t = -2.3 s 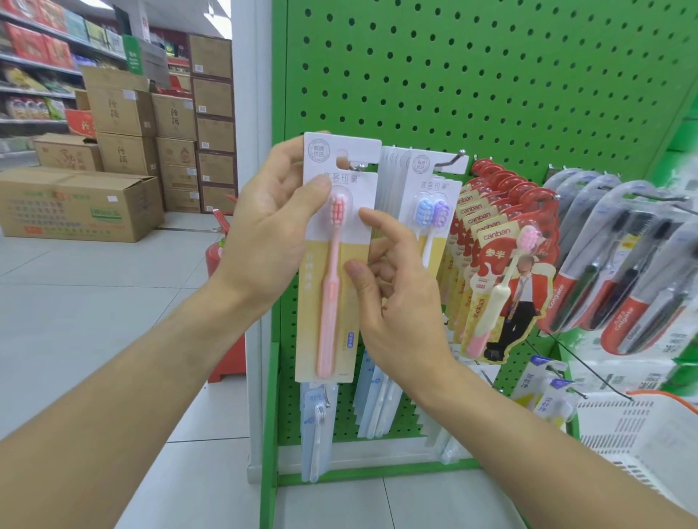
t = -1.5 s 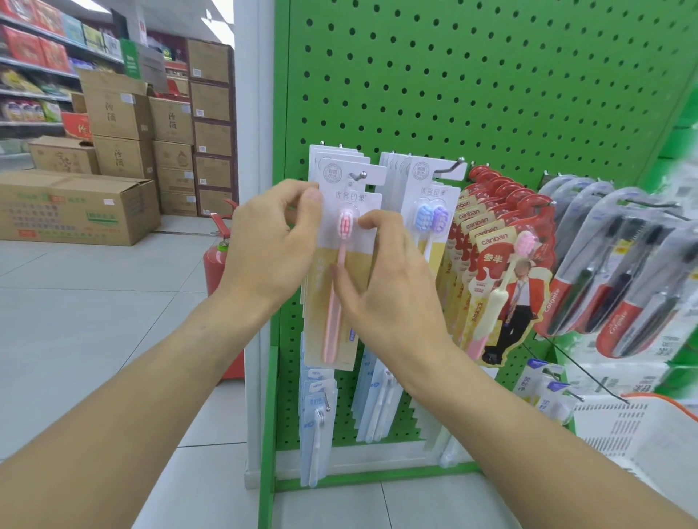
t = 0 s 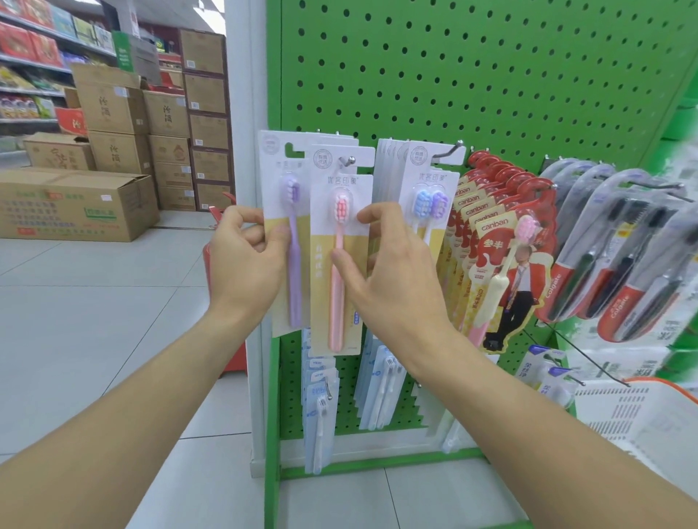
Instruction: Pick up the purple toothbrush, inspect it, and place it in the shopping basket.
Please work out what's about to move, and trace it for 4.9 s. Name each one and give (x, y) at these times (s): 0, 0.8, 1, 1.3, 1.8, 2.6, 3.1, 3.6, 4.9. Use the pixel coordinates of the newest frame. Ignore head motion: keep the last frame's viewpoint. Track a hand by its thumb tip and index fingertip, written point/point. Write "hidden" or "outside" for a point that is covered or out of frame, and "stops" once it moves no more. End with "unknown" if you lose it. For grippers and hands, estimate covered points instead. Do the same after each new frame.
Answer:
pink toothbrush pack: (338, 253) (355, 313) stops
purple toothbrush pack: (290, 235) (352, 478) (383, 493) outside outside (423, 527) (420, 528) (412, 484) (415, 511)
left hand: (282, 224)/(270, 223) (349, 427)/(358, 423) (376, 409)/(378, 434) (391, 454)/(412, 439) (410, 441)/(422, 451) (412, 487)/(417, 480) (403, 527)/(432, 493) outside/(435, 515) (435, 504)/(414, 485)
right hand: (334, 247)/(357, 220) (358, 377)/(372, 345) (399, 392)/(402, 372) (412, 432)/(415, 437) (425, 453)/(413, 440) (425, 477)/(419, 452) (426, 500)/(407, 479) (426, 503)/(408, 492) (407, 496)/(400, 488)

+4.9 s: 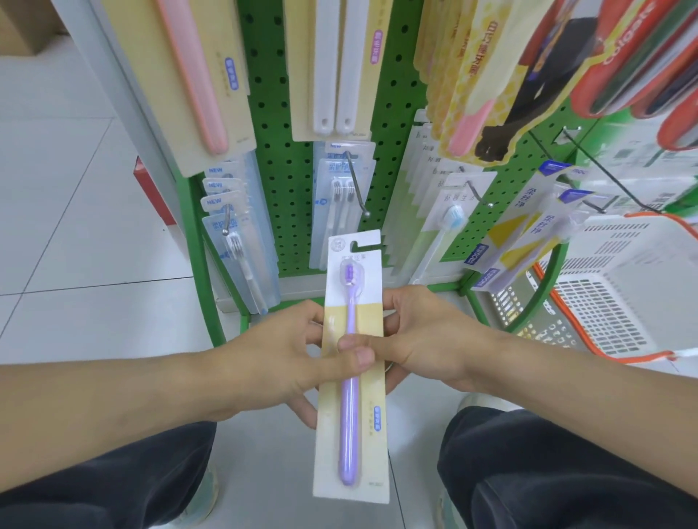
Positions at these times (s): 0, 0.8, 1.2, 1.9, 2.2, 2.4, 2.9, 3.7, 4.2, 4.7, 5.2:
purple toothbrush pack: (351, 360) (344, 365) (351, 388) (347, 402) (346, 407) (345, 406) (346, 375) (377, 361) (473, 404) (651, 389) (610, 300)
left hand: (371, 357)/(356, 332) (370, 350)/(364, 321) (347, 357)/(369, 314) (349, 318)/(362, 303) (350, 332)/(356, 313) (343, 330)/(350, 314) (330, 301)/(337, 298) (346, 286)/(352, 291) (443, 380)/(455, 378) (594, 350)/(602, 379) (585, 347)/(577, 342)
right hand: (342, 345)/(339, 335) (363, 361)/(345, 313) (357, 321)/(354, 306) (362, 344)/(342, 306) (360, 348)/(349, 318) (362, 355)/(349, 326) (366, 427)/(345, 411) (397, 408)/(379, 399) (452, 432)/(460, 400) (696, 429)/(685, 419) (624, 323)/(621, 308)

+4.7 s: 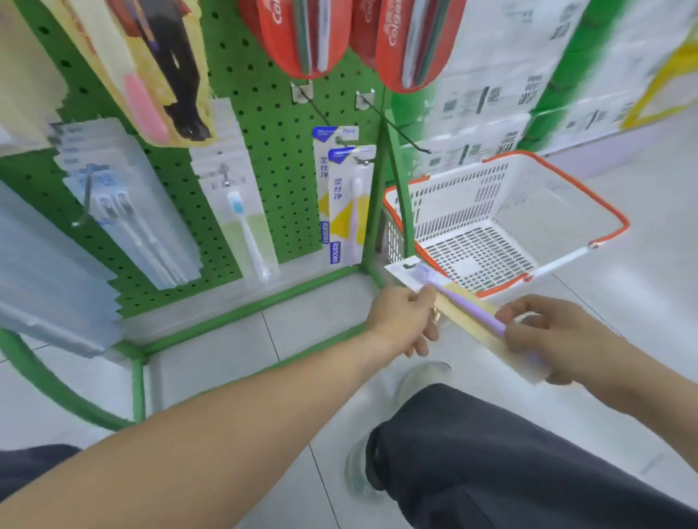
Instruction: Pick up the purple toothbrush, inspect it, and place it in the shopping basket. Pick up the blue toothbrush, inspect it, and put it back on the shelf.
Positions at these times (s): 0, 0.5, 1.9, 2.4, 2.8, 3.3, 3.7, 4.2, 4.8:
purple toothbrush pack: (469, 314) (469, 241) hidden hidden hidden hidden hidden hidden hidden
left hand: (426, 292)/(433, 318) (454, 291)/(449, 288) (226, 346)/(225, 341) outside outside outside outside outside outside
right hand: (503, 339)/(495, 333) (483, 259)/(480, 246) (265, 294)/(256, 296) outside outside outside outside outside outside

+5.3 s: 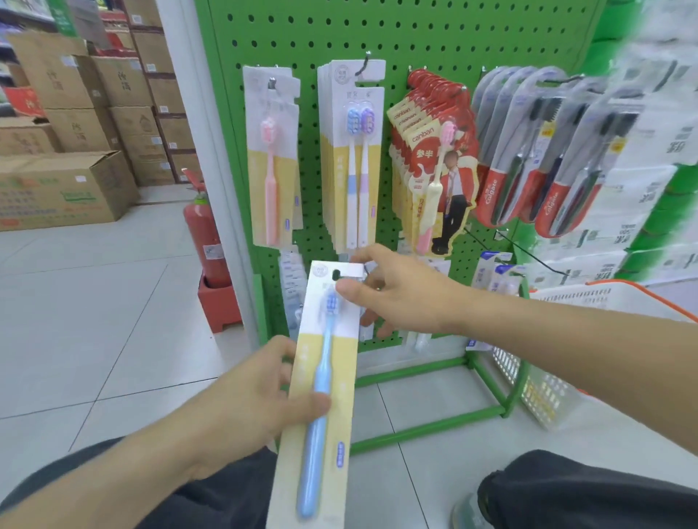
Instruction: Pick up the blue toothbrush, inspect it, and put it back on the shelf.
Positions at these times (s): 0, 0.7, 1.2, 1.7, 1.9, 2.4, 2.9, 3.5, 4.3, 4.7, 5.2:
blue toothbrush pack: (321, 387) (381, 426) (418, 410) (421, 417) (408, 402) (399, 383) (398, 382) (404, 365) (401, 362) (397, 395) (390, 397)
left hand: (330, 399)/(316, 369) (383, 346)/(390, 355) (401, 346)/(407, 344) (409, 376)/(410, 352) (406, 374)/(405, 371) (390, 393)/(396, 369) (394, 392)/(398, 360) (393, 419)/(408, 378) (416, 439)/(399, 391) (404, 423)/(397, 397) (393, 395)/(389, 387)
right hand: (341, 282)/(350, 266) (386, 348)/(397, 337) (420, 360)/(415, 343) (431, 398)/(412, 389) (418, 378)/(405, 379) (407, 383)/(395, 372) (407, 404)/(389, 385) (414, 395)/(397, 374) (408, 391)/(399, 373) (403, 380)/(395, 383) (403, 388)/(392, 388)

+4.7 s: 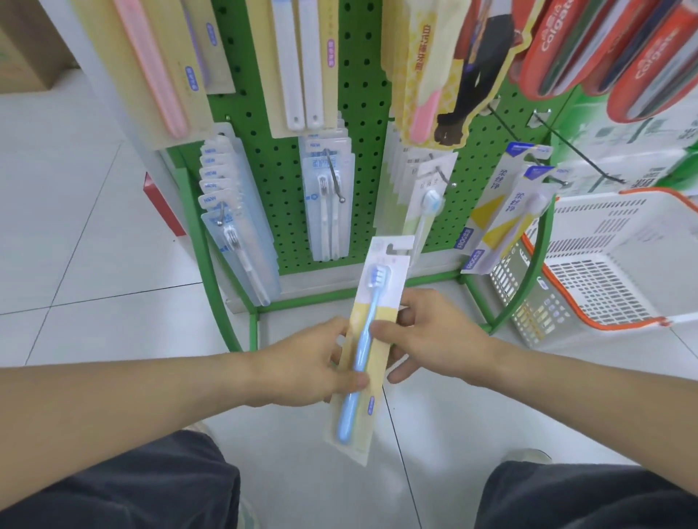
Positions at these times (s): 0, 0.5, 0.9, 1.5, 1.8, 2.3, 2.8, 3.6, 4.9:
blue toothbrush pack: (365, 341) (354, 345) (363, 357) (368, 409) (377, 420) (377, 389) (364, 394) (355, 351) (358, 349)
left hand: (369, 377)/(366, 340) (359, 341)/(355, 332) (363, 347)/(383, 336) (365, 340)/(360, 338) (363, 322)/(368, 347) (350, 301)/(357, 318) (346, 300)/(343, 321) (338, 302)/(333, 289) (346, 330)/(347, 305)
right hand: (373, 325)/(363, 328) (372, 338)/(359, 333) (379, 309)/(384, 305) (379, 283)/(383, 345) (362, 334)/(364, 334) (363, 315)/(366, 368) (371, 406)/(353, 384) (396, 455)/(361, 404) (359, 382)/(375, 352)

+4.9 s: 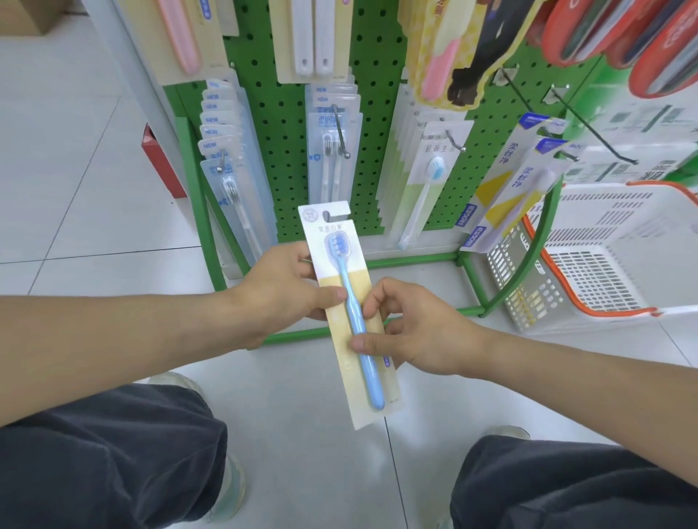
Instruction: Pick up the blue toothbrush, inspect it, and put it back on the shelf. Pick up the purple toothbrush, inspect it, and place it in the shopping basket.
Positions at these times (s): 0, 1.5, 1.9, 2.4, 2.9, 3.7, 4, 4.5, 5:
blue toothbrush pack: (352, 312) outside outside outside outside outside outside outside outside
purple toothbrush pack: hidden hidden hidden hidden outside outside outside outside (232, 224)
left hand: (342, 292)/(345, 269) outside outside outside outside outside outside outside (211, 147)/(207, 98)
right hand: (352, 343)/(370, 316) (141, 10)/outside outside outside outside outside outside outside (272, 13)/(213, 64)

